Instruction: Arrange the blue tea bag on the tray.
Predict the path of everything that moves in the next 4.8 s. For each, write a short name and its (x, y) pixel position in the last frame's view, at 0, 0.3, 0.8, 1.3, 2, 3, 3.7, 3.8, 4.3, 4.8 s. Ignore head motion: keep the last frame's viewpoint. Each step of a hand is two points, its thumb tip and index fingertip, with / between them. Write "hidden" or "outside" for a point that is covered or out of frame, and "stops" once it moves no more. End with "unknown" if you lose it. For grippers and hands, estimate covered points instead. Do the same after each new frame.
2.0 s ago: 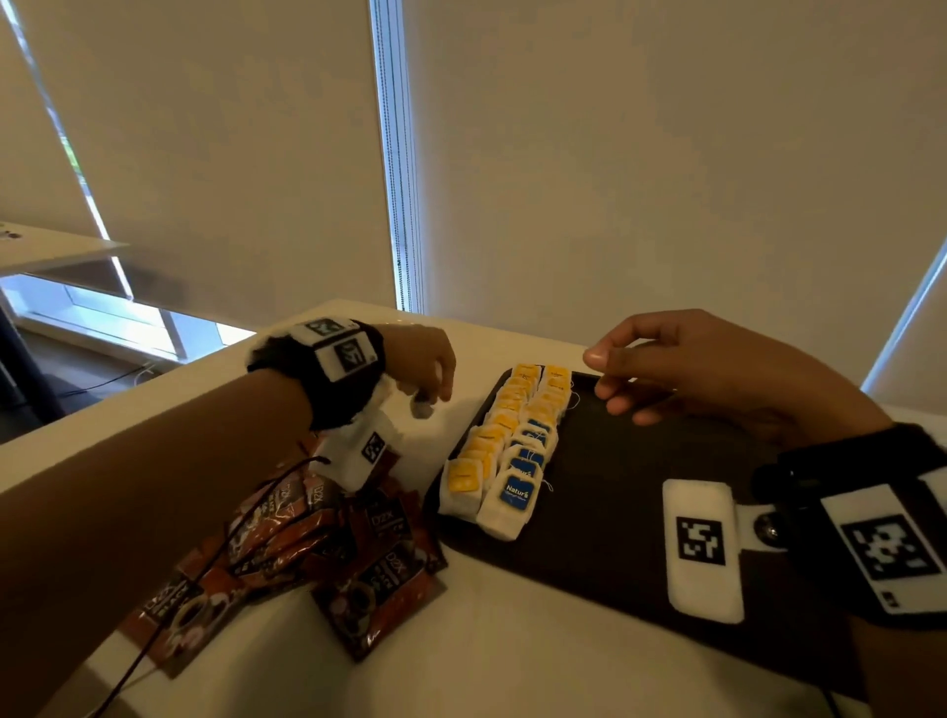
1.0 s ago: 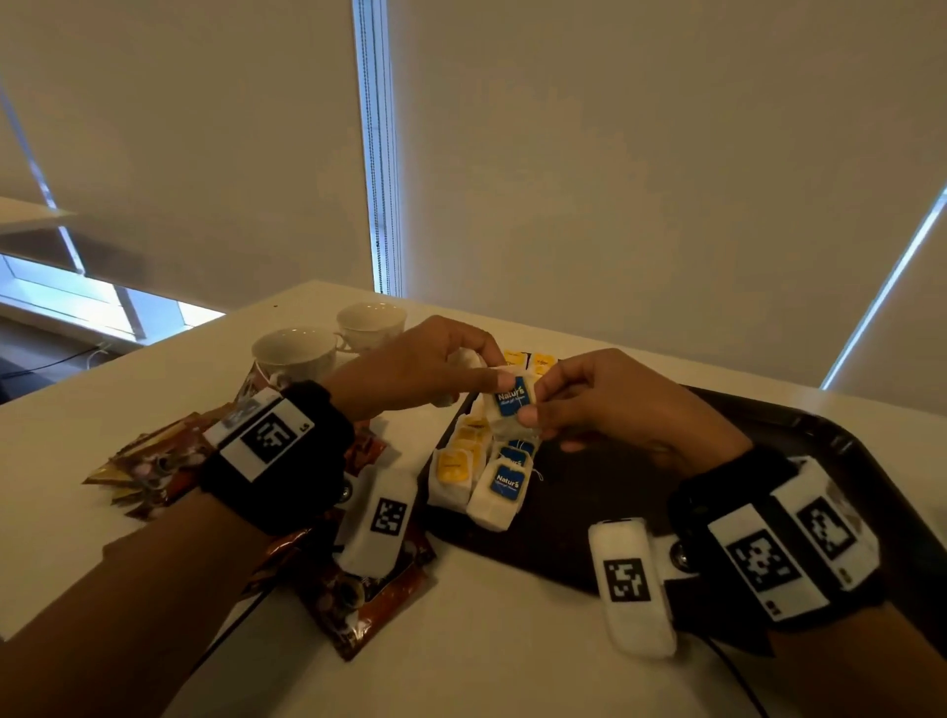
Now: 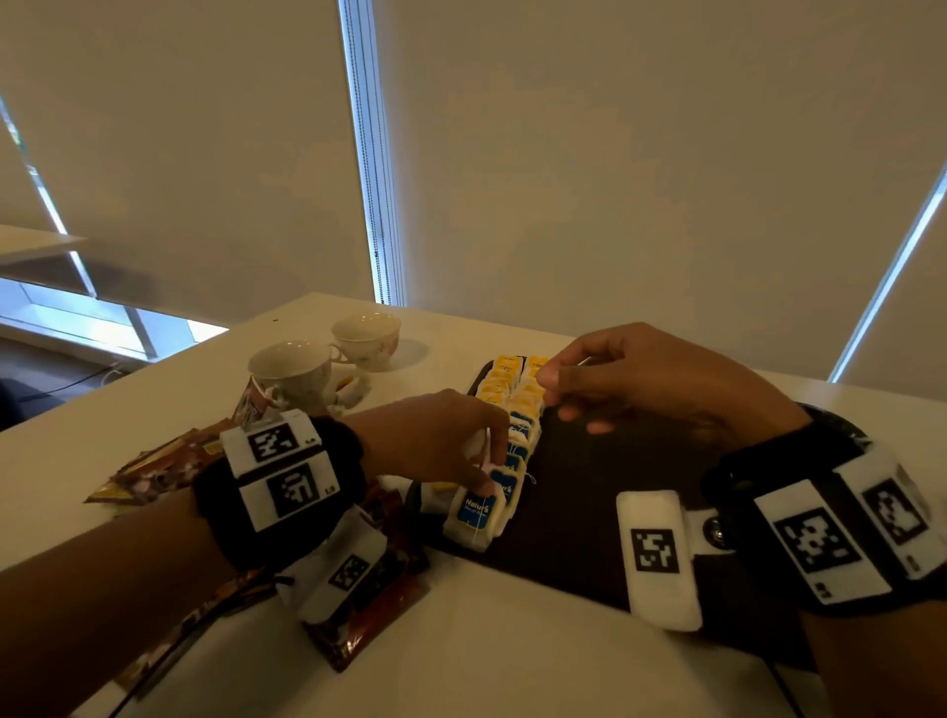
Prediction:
left hand: (500, 484)/(504, 458) (476, 520)/(503, 487) (496, 485)/(497, 462) (501, 483)/(492, 473) (508, 538)/(538, 475) (513, 525)/(526, 484) (456, 471)/(497, 448) (460, 471)/(492, 448) (443, 473)/(467, 447) (452, 455)/(465, 448)
right hand: (537, 374)/(538, 381) (532, 376)/(535, 382) (530, 386)/(536, 392) (533, 382)/(538, 390) (667, 337)/(653, 336) (709, 313)/(683, 315) (685, 318)/(660, 321) stops

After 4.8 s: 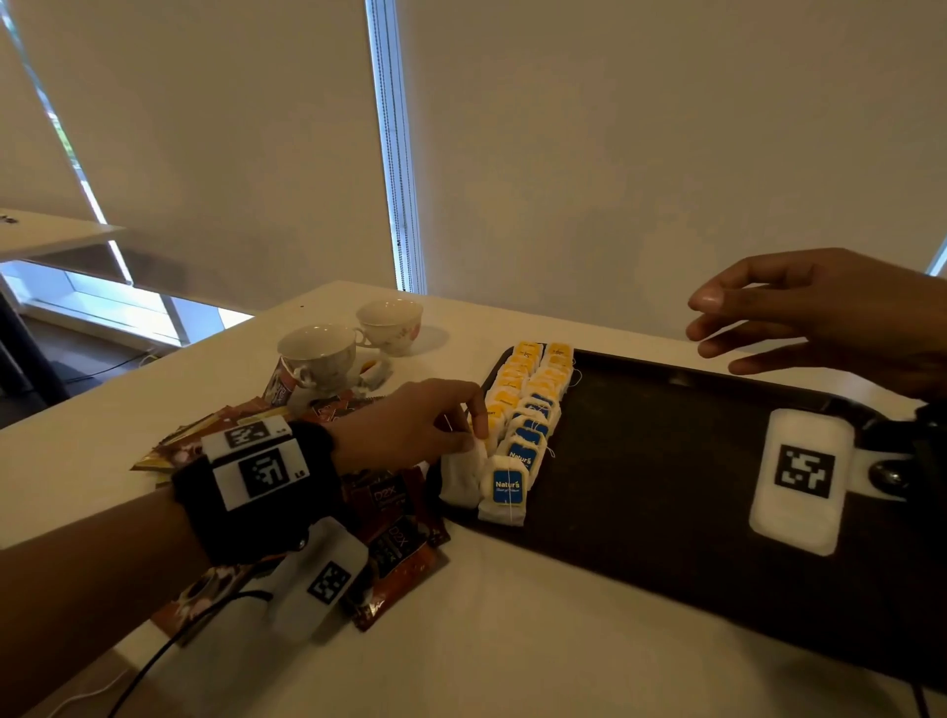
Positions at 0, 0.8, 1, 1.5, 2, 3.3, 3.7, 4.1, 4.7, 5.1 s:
yellow-tag tea bag: (463, 468) (463, 472) (459, 471) (464, 480) (456, 472) (518, 441) (521, 447) (521, 448) (524, 448) (511, 390)
left hand: (473, 435)/(486, 428) (473, 446)/(484, 446) (470, 489)/(480, 462) (468, 483)/(477, 478) (450, 479)/(473, 470) (521, 388)/(525, 390) (529, 432)/(522, 418) (532, 446)/(540, 416) (532, 445)/(541, 418) (523, 378)/(519, 376)
right hand: (707, 302)/(681, 305) (694, 306)/(670, 311) (698, 308)/(675, 309) (575, 406)/(575, 413) (524, 439)/(524, 423) (536, 355)/(523, 381) (565, 399)/(556, 395) (565, 391)/(558, 391) (563, 391)/(556, 390) (562, 413)/(556, 418)

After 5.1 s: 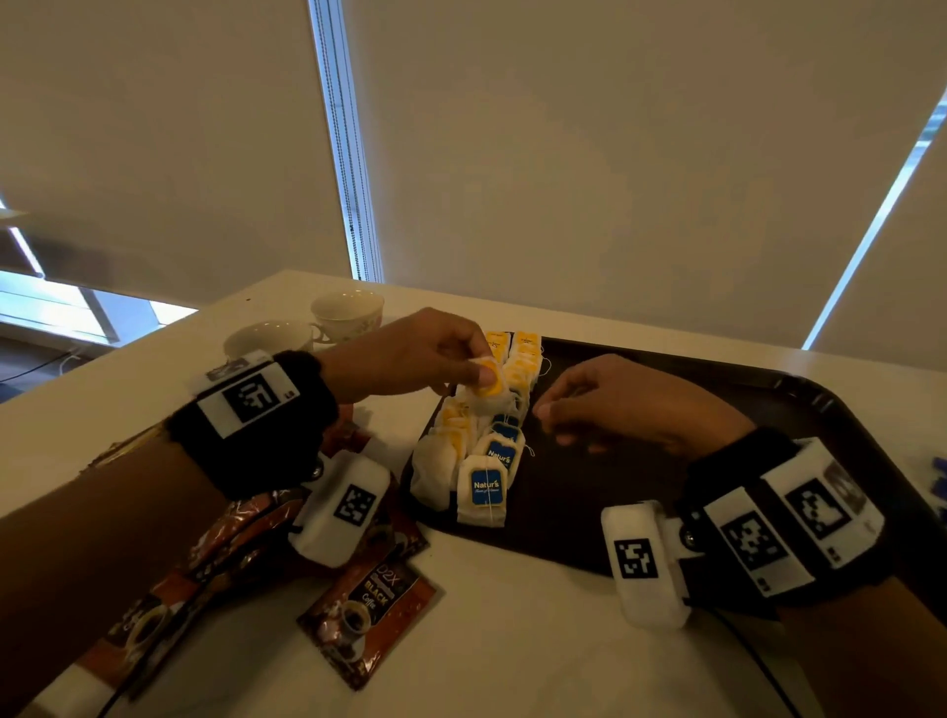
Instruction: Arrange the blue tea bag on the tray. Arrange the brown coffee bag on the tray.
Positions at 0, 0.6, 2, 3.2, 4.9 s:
yellow-tag tea bag: (484, 386) (458, 433) (471, 491) stops
left hand: (495, 373)/(492, 372) (472, 417)/(471, 409) (488, 469)/(486, 476) (483, 500)/(504, 465) (334, 504)/(315, 388)
right hand: (537, 407)/(531, 413) (486, 486)/(505, 491) (500, 455)/(503, 460) (499, 491)/(504, 507) (563, 341)/(552, 327)

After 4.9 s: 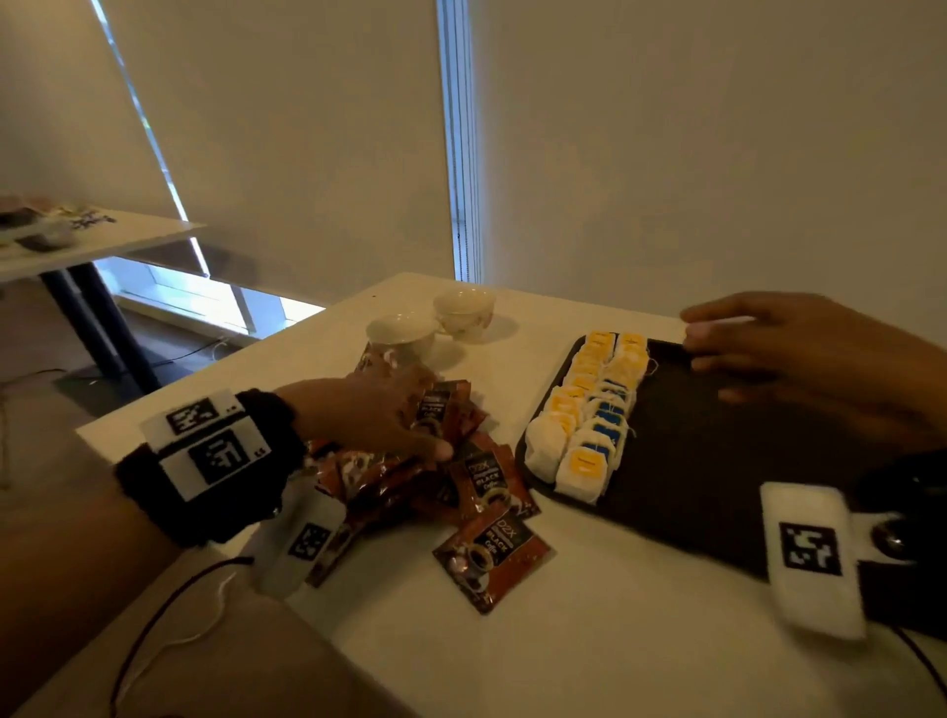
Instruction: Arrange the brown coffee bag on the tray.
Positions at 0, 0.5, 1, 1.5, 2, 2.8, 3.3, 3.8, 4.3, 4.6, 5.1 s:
bunch of brown coffee sachets: (432, 410) (460, 392) (474, 382) (501, 291) (600, 270) (535, 235) (539, 253) (544, 268) (645, 288) (606, 294) (566, 266)
brown coffee sachet: hidden hidden hidden (546, 281) (688, 290) (672, 342) (665, 328) (652, 298) stops
brown coffee sachet: hidden hidden hidden hidden hidden hidden hidden hidden hidden (672, 282) (710, 300)
left hand: (470, 458)/(445, 368) (518, 449)/(473, 377) (487, 405)/(465, 366) (528, 281)/(529, 243) (639, 248)/(646, 219) (548, 210)/(567, 176) (550, 238)/(572, 197) (571, 235)/(576, 224) (694, 313)/(688, 248) (647, 274)/(664, 233) (596, 240)/(617, 208)

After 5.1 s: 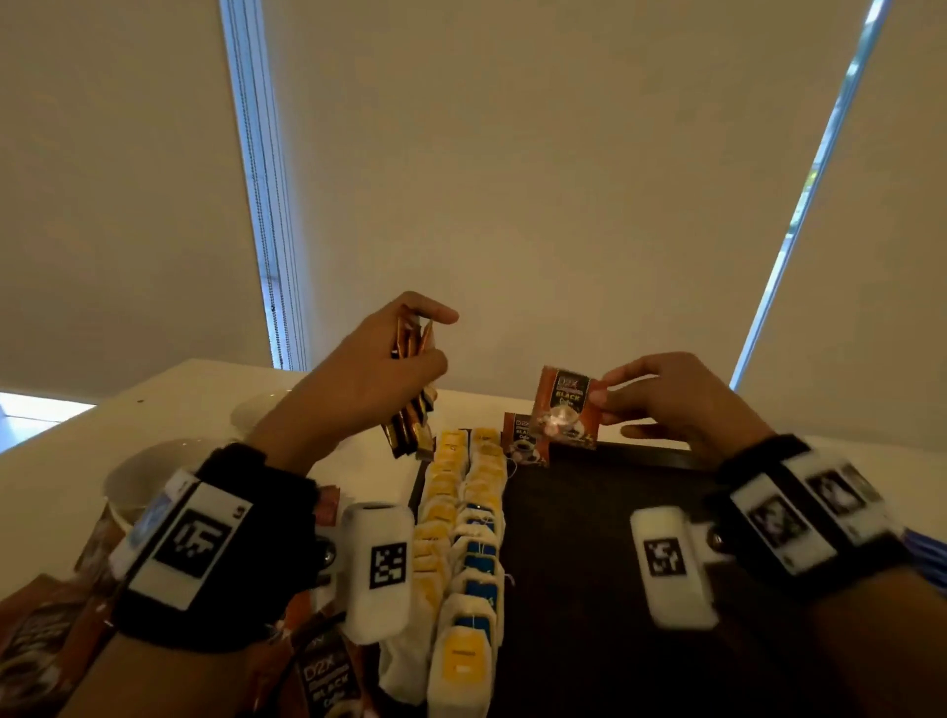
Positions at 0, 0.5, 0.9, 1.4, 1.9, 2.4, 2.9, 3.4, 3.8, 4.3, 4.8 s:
bunch of brown coffee sachets: (410, 385) (391, 379) (394, 381) (417, 377) (455, 392) (506, 341) (486, 345) (497, 348) (478, 351) (462, 359) (454, 349)
brown coffee sachet: (567, 407) (529, 459) (526, 454) stops
brown coffee sachet: hidden hidden hidden hidden hidden hidden hidden (521, 380) (528, 386) (546, 474) (529, 472)
left hand: (443, 353)/(464, 314) (421, 338)/(439, 299) (423, 342)/(441, 304) (448, 327)/(454, 314) (486, 324)/(465, 320) (538, 351)/(530, 329) (521, 356)/(523, 316) (522, 352)/(528, 343) (511, 361)/(509, 328) (487, 375)/(486, 334) (479, 365)/(476, 324)
right hand: (593, 401)/(599, 385) (547, 449)/(552, 436) (544, 446)/(549, 435) (484, 390)/(493, 377) (417, 448)/(452, 367) (529, 343)/(511, 342) (517, 358)/(532, 340) (539, 369)/(540, 372) (552, 381)/(553, 384) (587, 460)/(584, 466) (551, 468)/(558, 461)

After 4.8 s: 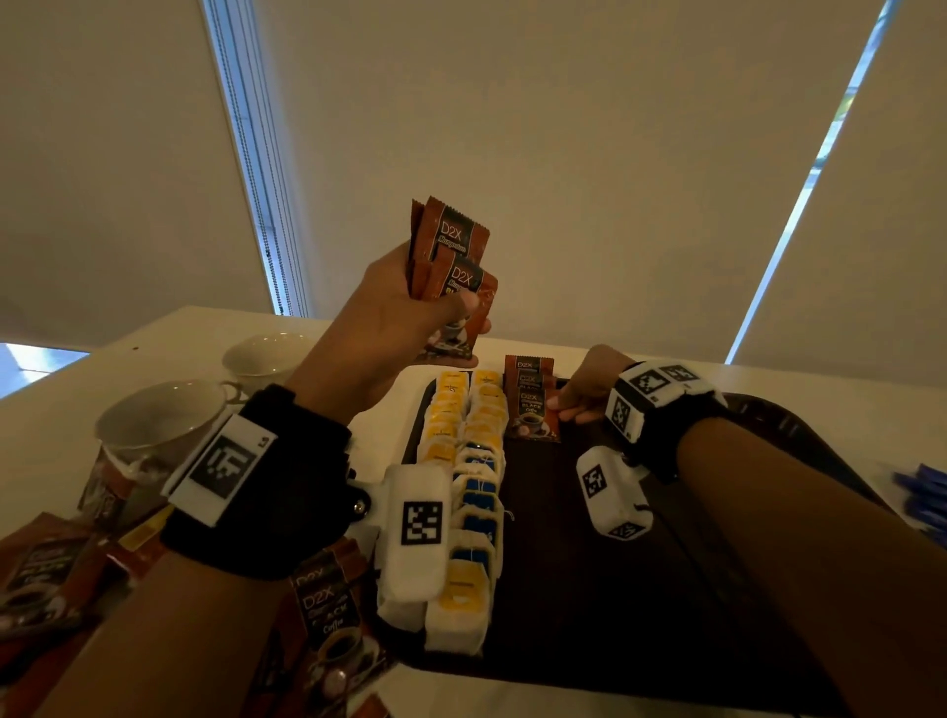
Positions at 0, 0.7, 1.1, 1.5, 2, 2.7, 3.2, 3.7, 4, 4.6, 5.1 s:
bunch of brown coffee sachets: (450, 278) (466, 288) (484, 292) (430, 287) (380, 214) (413, 238) (436, 252) (424, 235) (439, 255) (465, 260) (454, 272)
brown coffee sachet: hidden (499, 319) (508, 324) (571, 379) (546, 439) (536, 430) stops
brown coffee sachet: hidden hidden hidden hidden hidden hidden hidden hidden hidden (486, 302) (545, 358)
left hand: (477, 295)/(473, 251) (509, 307)/(501, 276) (529, 318)/(521, 280) (458, 275)/(465, 269) (408, 218)/(428, 202) (438, 237)/(452, 214) (462, 269)/(471, 237) (449, 252)/(461, 215) (469, 277)/(481, 244) (508, 290)/(505, 260) (453, 267)/(479, 257)
right hand: (556, 407)/(563, 401) (527, 328)/(521, 338) (531, 346)/(529, 347) (603, 391)/(602, 394) (582, 442)/(584, 442) (565, 418)/(573, 416) (559, 378)/(569, 374) (547, 443)/(555, 432) (535, 408)/(558, 391) (501, 324)/(506, 306) (573, 377)/(575, 355)

